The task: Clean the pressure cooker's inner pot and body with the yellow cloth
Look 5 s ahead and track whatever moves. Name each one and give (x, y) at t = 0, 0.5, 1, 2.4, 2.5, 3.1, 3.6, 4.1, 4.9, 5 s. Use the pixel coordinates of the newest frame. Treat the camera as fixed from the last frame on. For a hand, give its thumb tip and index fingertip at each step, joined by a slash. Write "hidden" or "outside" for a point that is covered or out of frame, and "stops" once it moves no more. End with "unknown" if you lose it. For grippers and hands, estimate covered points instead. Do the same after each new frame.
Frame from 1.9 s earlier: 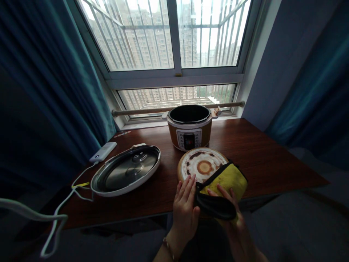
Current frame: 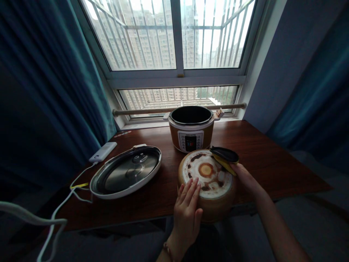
yellow cloth with black trim: (225, 159) (212, 174) (194, 194) (204, 157) (204, 154) (185, 155) (199, 191) (201, 194) (181, 183) (184, 181)
left hand: (202, 209)/(201, 186) (203, 209)/(200, 184) (150, 217)/(148, 201) (198, 160)/(203, 159) (198, 155)/(202, 154) (183, 162)/(189, 160) (210, 208)/(217, 197) (211, 211)/(219, 198) (181, 199)/(179, 183) (186, 202)/(184, 184)

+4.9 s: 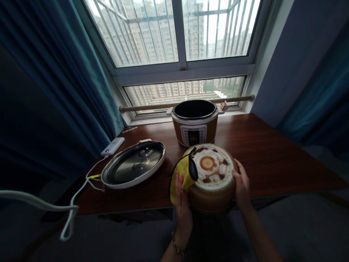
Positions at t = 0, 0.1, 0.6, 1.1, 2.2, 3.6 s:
yellow cloth with black trim: (183, 176) (185, 175) (190, 174) (202, 196) (194, 148) (191, 198)
left hand: (182, 192)/(180, 176) (187, 195)/(185, 177) (199, 189)/(201, 174) (230, 216)/(235, 200) (195, 148)/(198, 147) (207, 217)/(217, 216)

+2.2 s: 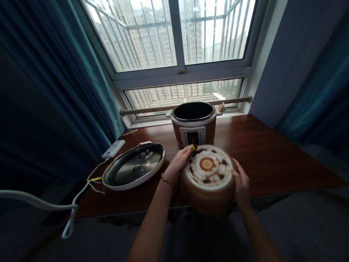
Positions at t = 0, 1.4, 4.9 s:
yellow cloth with black trim: (193, 148) (191, 197) (227, 226)
left hand: (194, 148)/(197, 147) (207, 216)/(216, 215) (206, 209)/(214, 205)
right hand: (233, 169)/(232, 159) (232, 168)/(231, 159) (252, 221)/(241, 215)

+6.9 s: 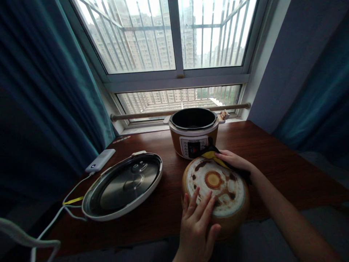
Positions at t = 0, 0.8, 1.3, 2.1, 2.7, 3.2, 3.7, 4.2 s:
yellow cloth with black trim: (218, 159) (238, 168) (242, 172) (227, 220) (240, 182) (230, 203) (229, 218) (200, 202)
golden-brown inner pot: (215, 194) (218, 200) (219, 203) (222, 207) (218, 205) (216, 206) (222, 208) (222, 208)
left hand: (219, 224)/(216, 198) (221, 222)/(217, 197) (220, 221)/(217, 197) (205, 238)/(189, 200) (200, 223)/(195, 199) (199, 230)/(192, 201) (195, 229)/(188, 211) (186, 172)/(185, 169)
right hand: (216, 155)/(209, 155) (222, 160)/(220, 165) (244, 167)/(232, 168) (224, 236)/(211, 219) (225, 165)/(218, 158) (205, 215)/(193, 196) (186, 242)/(183, 207) (226, 231)/(214, 212)

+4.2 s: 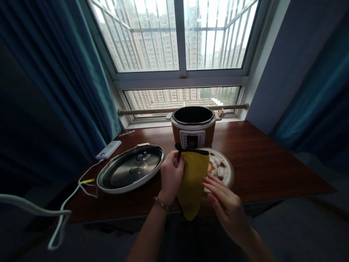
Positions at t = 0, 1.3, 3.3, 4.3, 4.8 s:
yellow cloth with black trim: (193, 179) (179, 192) (255, 212) (238, 224) (260, 192)
golden-brown inner pot: (210, 180) (206, 181) (207, 182) (203, 194) (201, 190)
left hand: (183, 156)/(182, 154) (180, 165)/(187, 165) (195, 216)/(199, 215) (186, 235)/(186, 232) (168, 194)/(174, 189)
right hand: (210, 196)/(203, 184) (230, 185)/(232, 168) (251, 209)/(250, 201) (239, 229)/(232, 214) unknown

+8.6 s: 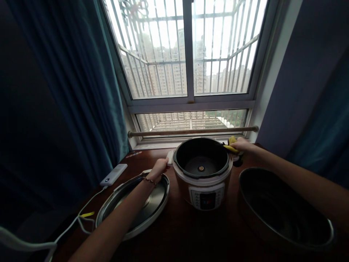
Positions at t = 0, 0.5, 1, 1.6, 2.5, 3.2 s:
yellow cloth with black trim: (233, 148) (238, 156) (229, 168) (210, 190) (229, 165) (213, 150)
brown and white pressure cooker body: (202, 173) (203, 185) (204, 184) (202, 179) (202, 182) (203, 182)
left hand: (170, 157)/(171, 163) (168, 164)/(168, 172) (168, 172)/(169, 169) (197, 206)/(194, 183) (194, 201)/(195, 184) (194, 201)/(195, 184)
right hand: (229, 146)/(234, 147) (234, 155)/(239, 157) unknown

